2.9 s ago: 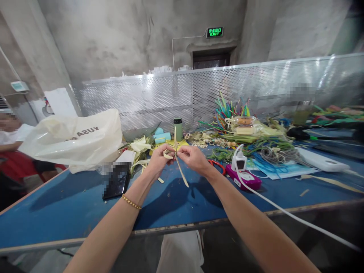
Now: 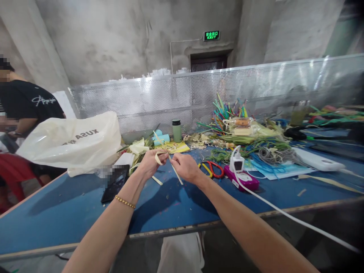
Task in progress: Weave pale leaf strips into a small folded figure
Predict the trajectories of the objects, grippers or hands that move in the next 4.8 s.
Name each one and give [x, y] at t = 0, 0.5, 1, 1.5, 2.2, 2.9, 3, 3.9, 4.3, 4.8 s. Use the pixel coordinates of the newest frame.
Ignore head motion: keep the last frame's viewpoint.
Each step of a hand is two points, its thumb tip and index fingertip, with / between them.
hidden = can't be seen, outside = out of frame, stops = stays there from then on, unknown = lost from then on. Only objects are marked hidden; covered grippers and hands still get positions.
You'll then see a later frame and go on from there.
woven pale leaf strips: [168, 155] [170, 155] [170, 155] [171, 156] [173, 157] [172, 157] [172, 157] [174, 159] [173, 161] [172, 162]
left hand: [171, 155]/[170, 155] [173, 154]/[172, 156] [172, 153]/[170, 157] [176, 158]/[173, 158] [175, 156]/[172, 156] [174, 157]/[173, 155] [175, 156]/[172, 156] [178, 162]/[175, 164] [179, 170]/[177, 169] [177, 173]/[176, 171]
right hand: [172, 161]/[174, 165] [173, 159]/[174, 163] [173, 160]/[175, 164] [176, 155]/[173, 157] [177, 158]/[176, 162] [174, 156]/[176, 158] [174, 155]/[176, 156] unknown

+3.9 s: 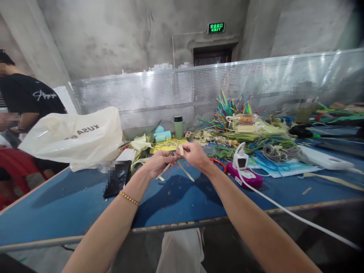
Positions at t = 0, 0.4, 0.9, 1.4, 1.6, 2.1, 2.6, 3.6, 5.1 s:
left hand: [180, 159]/[177, 161] [181, 167]/[179, 165] [178, 169]/[177, 168] [178, 156]/[178, 154] [175, 152]/[173, 150] [178, 152]/[176, 152] [179, 155]/[177, 155] [181, 156]/[178, 157] [175, 149]/[171, 154]

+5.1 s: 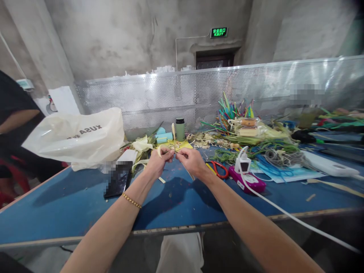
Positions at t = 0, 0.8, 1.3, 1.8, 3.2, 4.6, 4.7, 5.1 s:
woven pale leaf strips: [175, 152] [176, 152] [174, 153] [175, 152] [178, 154] [180, 153] [178, 153] [181, 160]
left hand: [177, 151]/[173, 156] [178, 152]/[176, 152] [177, 151]/[173, 159] [176, 154]/[175, 154] [179, 157]/[178, 155] [182, 157]/[180, 158] [180, 157]/[179, 157] [187, 168]/[182, 167]
right hand: [178, 156]/[179, 161] [177, 156]/[181, 163] [176, 156]/[180, 163] [181, 150]/[179, 152] [180, 150]/[182, 154] [181, 148]/[184, 153] [183, 145]/[186, 152] [177, 153]/[178, 157]

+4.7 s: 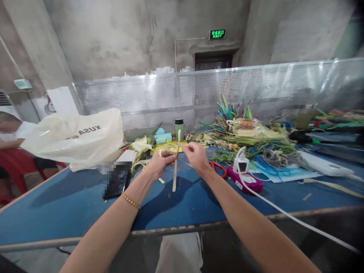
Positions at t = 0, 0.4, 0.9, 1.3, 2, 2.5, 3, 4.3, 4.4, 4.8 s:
woven pale leaf strips: [177, 154] [180, 160] [183, 159] [180, 159] [177, 161] [171, 154] stops
left hand: [180, 158]/[178, 158] [186, 168]/[181, 168] [185, 161]/[182, 164] [184, 159]/[180, 162] [178, 164]/[176, 165] [171, 155]/[166, 152] [176, 156]/[173, 158] [177, 152]/[175, 155] [177, 151]/[176, 155] [175, 155]/[175, 157]
right hand: [183, 146]/[185, 153] [176, 154]/[177, 158] [180, 146]/[183, 156] [179, 152]/[185, 158] [180, 145]/[187, 151] [182, 138]/[185, 144] [175, 152]/[176, 155] [176, 148]/[179, 152] stops

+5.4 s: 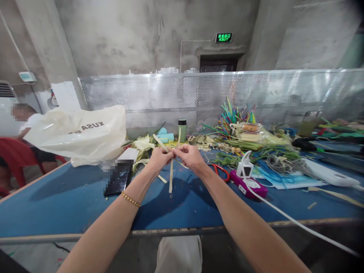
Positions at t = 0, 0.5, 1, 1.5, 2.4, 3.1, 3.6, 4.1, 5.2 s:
right hand: [174, 150]/[179, 154] [181, 148]/[184, 150] [195, 136]/[194, 141] [179, 146]/[182, 151] [174, 149]/[180, 153] [185, 144]/[186, 146] [173, 147]/[177, 151] [184, 143]/[183, 145] [178, 143]/[181, 151]

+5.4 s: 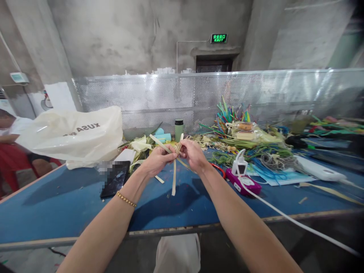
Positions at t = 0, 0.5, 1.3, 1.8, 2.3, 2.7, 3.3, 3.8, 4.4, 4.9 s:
woven pale leaf strips: [176, 154] [170, 151] [168, 154] [168, 155] [168, 153] [166, 153] [170, 153] [169, 153] [164, 152] [161, 151]
left hand: [179, 155]/[174, 155] [171, 146]/[171, 151] [172, 157]/[170, 158] [169, 159]/[170, 161] [169, 157]/[168, 159] [165, 151]/[163, 153] [170, 157]/[170, 160] [172, 153]/[171, 156] [167, 148]/[165, 151] [164, 148]/[163, 151]
right hand: [179, 141]/[181, 149] [173, 153]/[174, 157] [173, 154]/[176, 160] [173, 158]/[173, 160] [176, 159]/[176, 161] [183, 157]/[184, 161] [173, 158]/[175, 161] [173, 156]/[174, 159] [177, 155]/[176, 157] [185, 145]/[183, 148]

